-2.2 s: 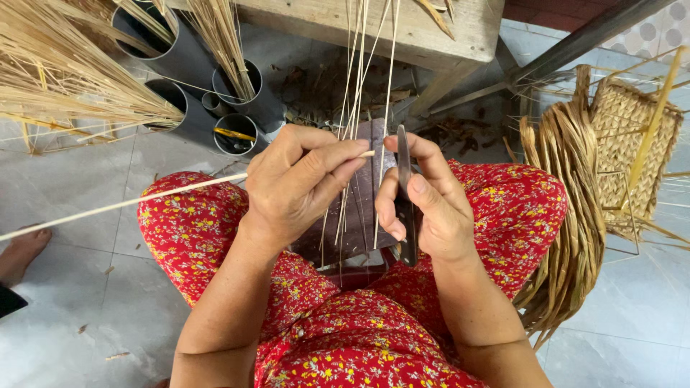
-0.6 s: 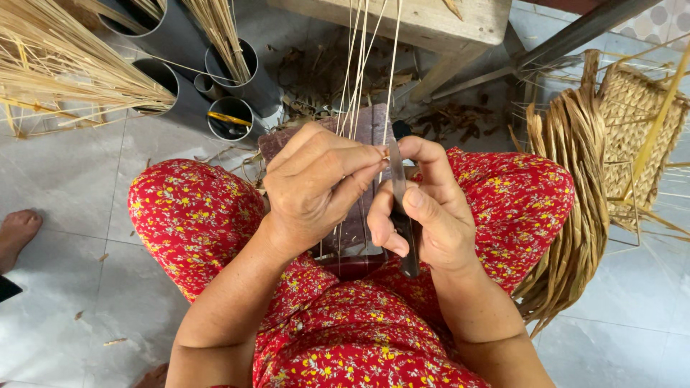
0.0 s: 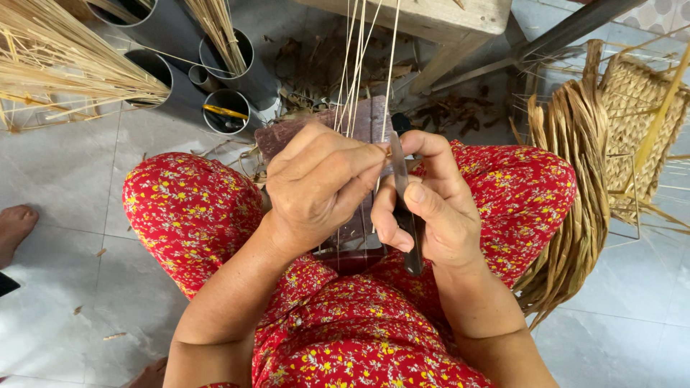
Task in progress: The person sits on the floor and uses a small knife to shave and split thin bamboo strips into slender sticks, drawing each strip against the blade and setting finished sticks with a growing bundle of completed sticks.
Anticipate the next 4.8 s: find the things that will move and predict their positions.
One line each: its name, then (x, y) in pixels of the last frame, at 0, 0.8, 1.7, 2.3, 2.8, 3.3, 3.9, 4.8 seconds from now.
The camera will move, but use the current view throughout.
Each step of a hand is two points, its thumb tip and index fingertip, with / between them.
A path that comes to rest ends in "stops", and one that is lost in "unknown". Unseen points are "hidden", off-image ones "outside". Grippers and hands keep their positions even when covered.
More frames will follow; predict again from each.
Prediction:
small black-handled knife: (404, 205) (403, 212) (416, 197) (395, 187) (391, 206) (371, 187) (344, 190) (362, 185)
thin bamboo strip: (386, 154) (386, 156) (397, 152) (390, 140) (380, 137) (434, 72) (338, 123) (365, 89)
left hand: (378, 156)/(375, 151) (384, 157)/(376, 157) (387, 158)/(388, 144) (375, 150)/(374, 139) (393, 142)/(389, 131) (410, 97)/(401, 40) (396, 25)/(386, 19) (383, 58)/(375, 55)
right hand: (418, 184)/(400, 145) (421, 191)/(400, 147) (434, 173)/(415, 145) (400, 160)/(388, 137) (394, 157)/(370, 136) (360, 142)/(347, 133) (324, 149)/(320, 147) (350, 139)/(343, 140)

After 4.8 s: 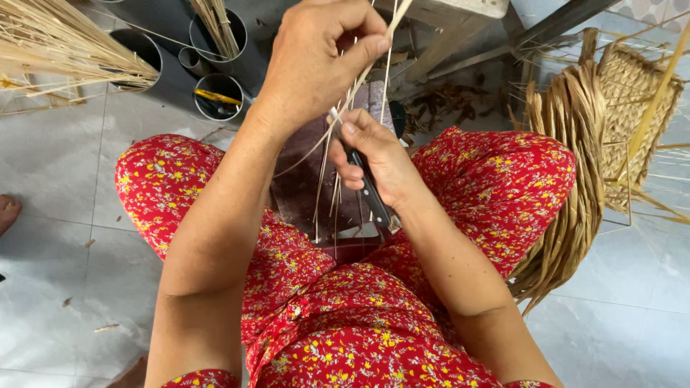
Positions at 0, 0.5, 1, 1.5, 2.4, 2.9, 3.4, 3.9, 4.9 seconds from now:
small black-handled knife: (360, 172) (377, 161) (361, 169) (366, 167) (349, 186) (345, 193) (334, 209) (374, 161) (368, 175)
thin bamboo strip: (364, 73) (366, 76) (351, 67) (358, 69) (334, 62) (322, 61) (273, 18) (334, 68) (346, 87)
left hand: (384, 39)/(375, 36) (367, 88)/(366, 75) (367, 26)/(364, 32) (360, 86)/(352, 89) (345, 26)/(342, 38) (328, 9)/(327, 24) outside (337, 102)/(337, 96) (344, 135)/(333, 141)
right hand: (348, 125)/(341, 126) (366, 111)/(358, 111) (349, 130)/(342, 132) (357, 128)/(353, 129) (336, 154)/(333, 158) (326, 164)/(326, 167) (317, 176)/(315, 180) (375, 115)/(369, 110) (343, 109)/(338, 115)

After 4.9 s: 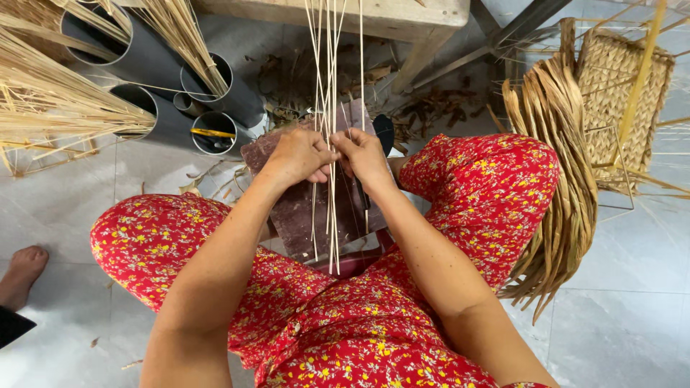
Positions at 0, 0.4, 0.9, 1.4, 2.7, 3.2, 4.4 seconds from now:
small black-handled knife: (363, 189) (363, 174) (347, 241) (346, 224) (388, 149) (377, 142) (451, 118)
thin bamboo strip: (361, 65) (361, 65) (361, 65) (361, 65) (368, 54) (327, 47) (186, 100)
slender bamboo stick: (320, 97) (306, 86) (259, 95) (287, 53) stops
left hand: (335, 153)/(325, 160) (317, 132)/(316, 132) (272, 46)/(273, 34) (274, 48)/outside (343, 105)/(337, 83) (344, 84)/(341, 82) outside
right hand: (331, 129)/(327, 135) (334, 120)/(334, 113) (300, 205)/(299, 214) (304, 184)/(299, 181) (366, 120)/(368, 126) (353, 138)/(356, 143) (426, 95)/(426, 90)

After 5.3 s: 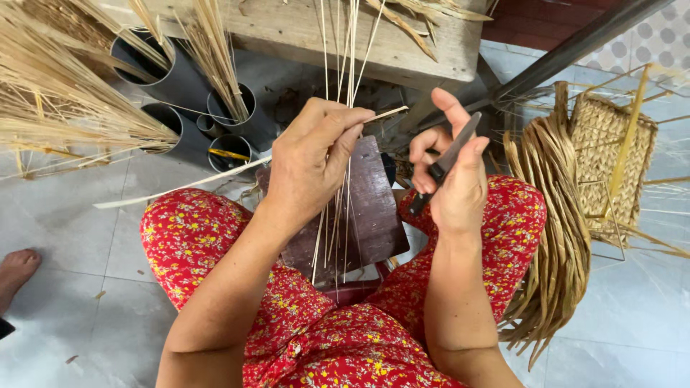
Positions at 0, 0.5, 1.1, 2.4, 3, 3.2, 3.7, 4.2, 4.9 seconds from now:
small black-handled knife: (444, 164) (406, 193) (399, 203) (398, 208) (399, 210) (399, 210) (398, 209) (400, 208) (397, 203)
thin bamboo strip: (264, 161) (381, 148) (382, 150) (385, 154) (391, 150) (391, 149) (392, 147) (396, 148) (396, 153)
left hand: (359, 127)/(367, 110) (367, 156)/(375, 139) (374, 160)/(382, 135) (378, 166)/(384, 143) (377, 164)/(385, 141) (378, 166)/(385, 141) (376, 166)/(385, 143) (378, 166)/(389, 147) (384, 166)/(382, 149)
right hand: (484, 141)/(443, 96) (419, 181)/(413, 129) (420, 180)/(404, 137) (418, 187)/(407, 143) (418, 190)/(405, 144) (417, 188)/(407, 144) (413, 187)/(404, 146) (415, 183)/(405, 150) (412, 175)/(403, 149)

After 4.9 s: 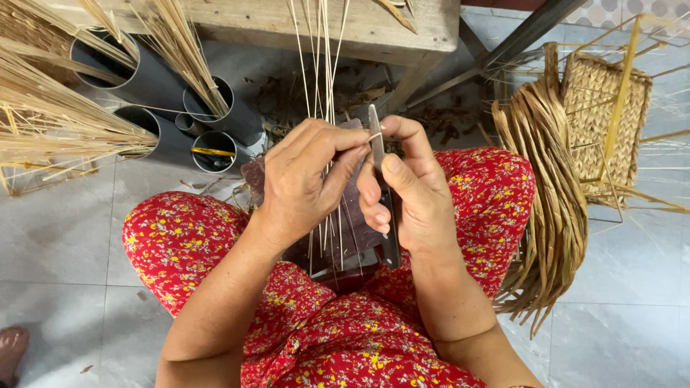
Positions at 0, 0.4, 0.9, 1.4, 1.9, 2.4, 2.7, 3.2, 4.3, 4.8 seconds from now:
small black-handled knife: (384, 186) (388, 183) (380, 193) (351, 194) (342, 201) (361, 182) (347, 201) (359, 185) (336, 219) (374, 176)
thin bamboo strip: (373, 136) (373, 134) (388, 123) (396, 73) (366, 77) (366, 104) (359, 77) (348, 96) hidden (324, 100)
left hand: (367, 150)/(362, 133) (361, 150)/(362, 137) (385, 134)/(383, 116) (391, 94)/(369, 55) (362, 85)/(353, 81) (350, 123)/(343, 112) (353, 87)/(343, 83) (339, 119)/(337, 111) unknown
right hand: (396, 157)/(385, 130) (396, 155)/(386, 128) (378, 152)/(363, 129) (331, 150)/(324, 137) (320, 158)/(316, 147) (347, 139)/(341, 130) (324, 156)/(319, 151) (341, 143)/(337, 139) (320, 187)/(315, 184) (362, 140)/(355, 138)

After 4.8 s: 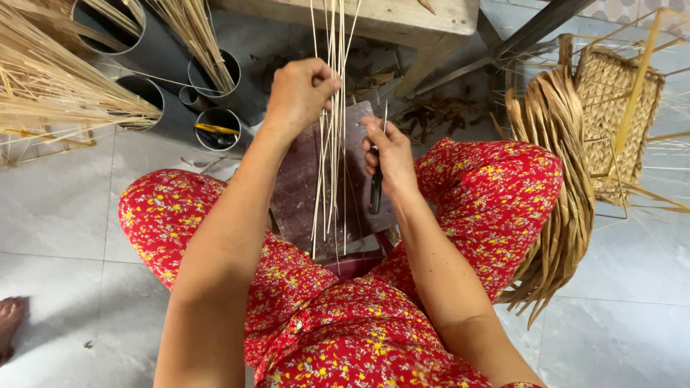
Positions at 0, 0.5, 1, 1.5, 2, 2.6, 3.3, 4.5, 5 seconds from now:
small black-handled knife: (379, 162) (365, 167) (366, 168) (384, 166) (371, 186) (405, 185) (510, 57) (439, 151) (441, 168)
thin bamboo strip: hidden (349, 89) (349, 84) (378, 77) (346, 76) outside (232, 33) (392, 102) (428, 111)
left hand: (340, 78)/(334, 82) (344, 106)/(346, 105) (332, 131)/(327, 127) (331, 130)/(316, 115) (351, 68)/(356, 61) outside outside (400, 99)/(405, 53) (413, 124)/(434, 81)
right hand: (370, 124)/(362, 122) (344, 133)/(345, 137) (343, 137)/(343, 136) (367, 141)/(366, 135) (344, 150)/(343, 154) (382, 132)/(382, 134) (486, 54)/(498, 39) (457, 127)/(447, 75) (461, 144)/(444, 101)

